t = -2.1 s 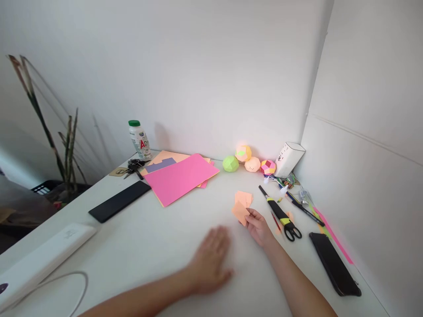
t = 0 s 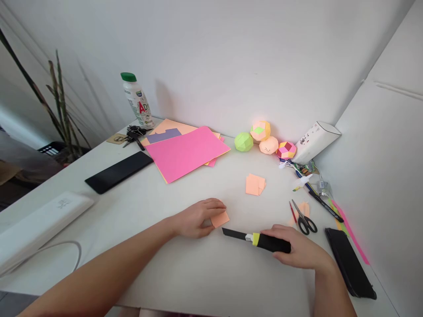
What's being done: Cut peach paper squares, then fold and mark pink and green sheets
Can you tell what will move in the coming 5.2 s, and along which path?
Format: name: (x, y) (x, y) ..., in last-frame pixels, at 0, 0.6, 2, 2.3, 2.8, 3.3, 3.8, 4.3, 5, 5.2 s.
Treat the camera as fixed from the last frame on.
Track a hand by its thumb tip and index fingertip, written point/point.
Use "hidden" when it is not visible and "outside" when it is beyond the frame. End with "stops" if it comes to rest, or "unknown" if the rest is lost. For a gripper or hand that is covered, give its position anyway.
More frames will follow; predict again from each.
black and yellow utility knife: (258, 240) (256, 237) (255, 239) (253, 242) (251, 243) (251, 242) (249, 240) (249, 239) (244, 231) (244, 231)
left hand: (212, 225)/(230, 214) (211, 225)/(229, 215) (222, 260)/(230, 215) (220, 264)/(230, 215) (218, 265)/(231, 215) (217, 267)/(231, 215) (217, 268)/(231, 215) stops
right hand: (278, 252)/(259, 234) (274, 249)/(257, 231) (271, 255)/(257, 233) (268, 260)/(252, 233) (269, 262)/(250, 238) (269, 262)/(251, 236) (265, 257)/(249, 233) (266, 259)/(250, 233) (260, 251)/(245, 225) (258, 248)/(244, 224)

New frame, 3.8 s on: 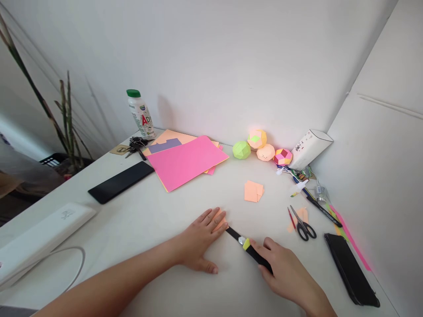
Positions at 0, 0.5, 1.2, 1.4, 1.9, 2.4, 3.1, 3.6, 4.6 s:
black and yellow utility knife: (249, 247) (248, 246) (242, 238) (243, 238) (238, 231) (238, 228) (234, 222) (254, 233) (257, 241)
left hand: (217, 277)/(230, 223) (217, 280)/(230, 224) (217, 279)/(231, 224) (216, 280)/(232, 224) (217, 278)/(232, 225) (216, 280)/(232, 226) (216, 279)/(232, 226) (223, 237)/(219, 232) (213, 223)/(215, 230)
right hand: (264, 265)/(249, 240) (266, 267)/(249, 240) (259, 258)/(244, 232) (257, 255)/(243, 231) (251, 248)/(240, 225) (248, 244)/(238, 222) (246, 239)/(237, 219) (272, 247)/(255, 227) (277, 252)/(259, 236)

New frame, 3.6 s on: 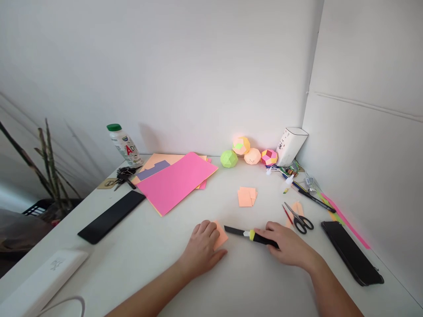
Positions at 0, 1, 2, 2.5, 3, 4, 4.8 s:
black and yellow utility knife: (253, 236) (257, 244) (257, 244) (255, 247) (254, 245) (253, 253) (250, 250)
left hand: (223, 248)/(218, 244) (210, 236)/(214, 243) (216, 242)/(213, 246) (214, 236)/(210, 246) (215, 238)/(213, 244) (223, 298)/(228, 235) (223, 300)/(228, 234)
right hand: (272, 246)/(253, 231) (277, 250)/(258, 238) (278, 251)/(258, 238) (275, 255)/(256, 241) (273, 254)/(256, 240) (274, 269)/(255, 251) (268, 263)/(251, 248)

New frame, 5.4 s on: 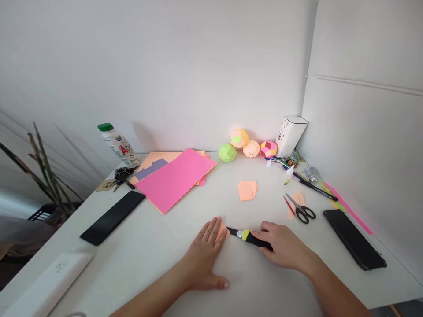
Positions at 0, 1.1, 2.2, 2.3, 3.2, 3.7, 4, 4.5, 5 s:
black and yellow utility knife: (247, 236) (236, 226) (248, 233) (250, 234) (257, 239) (257, 239) (259, 238) (258, 237) (262, 235)
right hand: (263, 247)/(249, 233) (252, 238)/(241, 224) (266, 239)/(250, 229) (269, 241)/(252, 231) (276, 243)/(258, 234) (277, 244)/(259, 234) (279, 243)/(261, 233) (279, 243)/(260, 233) (281, 240)/(264, 230)

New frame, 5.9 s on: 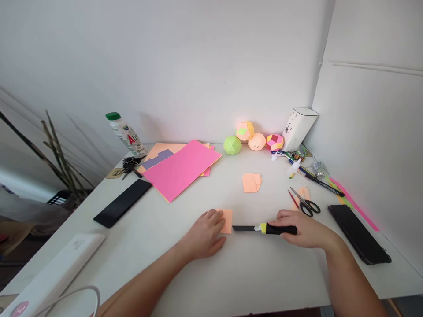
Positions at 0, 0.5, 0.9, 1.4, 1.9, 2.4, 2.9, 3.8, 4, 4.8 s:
left hand: (221, 236)/(224, 231) (223, 226)/(223, 226) (225, 236)/(224, 226) (224, 233)/(225, 224) (223, 227)/(223, 229) (223, 225)/(224, 231) (214, 217)/(218, 220) (223, 229)/(224, 222) (222, 229)/(223, 222) (220, 227)/(224, 220)

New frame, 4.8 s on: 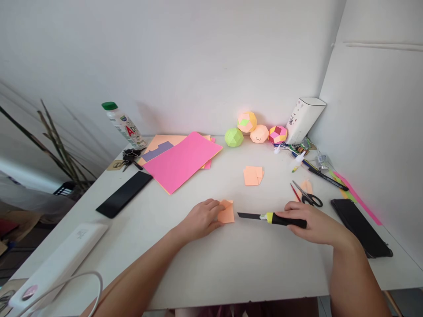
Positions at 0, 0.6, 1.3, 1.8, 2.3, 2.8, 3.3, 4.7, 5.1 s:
folded peach paper square: (226, 211) (226, 212) (226, 211) (226, 211) (226, 211) (228, 212) (230, 217) stops
black and yellow utility knife: (271, 218) (267, 225) (267, 225) (267, 225) (267, 225) (269, 222) (268, 219) (264, 218) (260, 223)
left hand: (221, 219)/(225, 212) (223, 220)/(225, 212) (224, 220)/(224, 213) (224, 220)/(224, 213) (224, 220)/(225, 213) (227, 222)/(230, 202) (230, 230)/(234, 211) (240, 251)/(235, 217) (239, 254)/(232, 216)
right hand: (289, 225)/(272, 216) (286, 230)/(269, 221) (287, 231)/(269, 222) (287, 231)/(269, 222) (287, 230)/(269, 221) (288, 229)/(271, 219) (287, 227)/(271, 217) (281, 226)/(267, 216) (279, 233)/(263, 221)

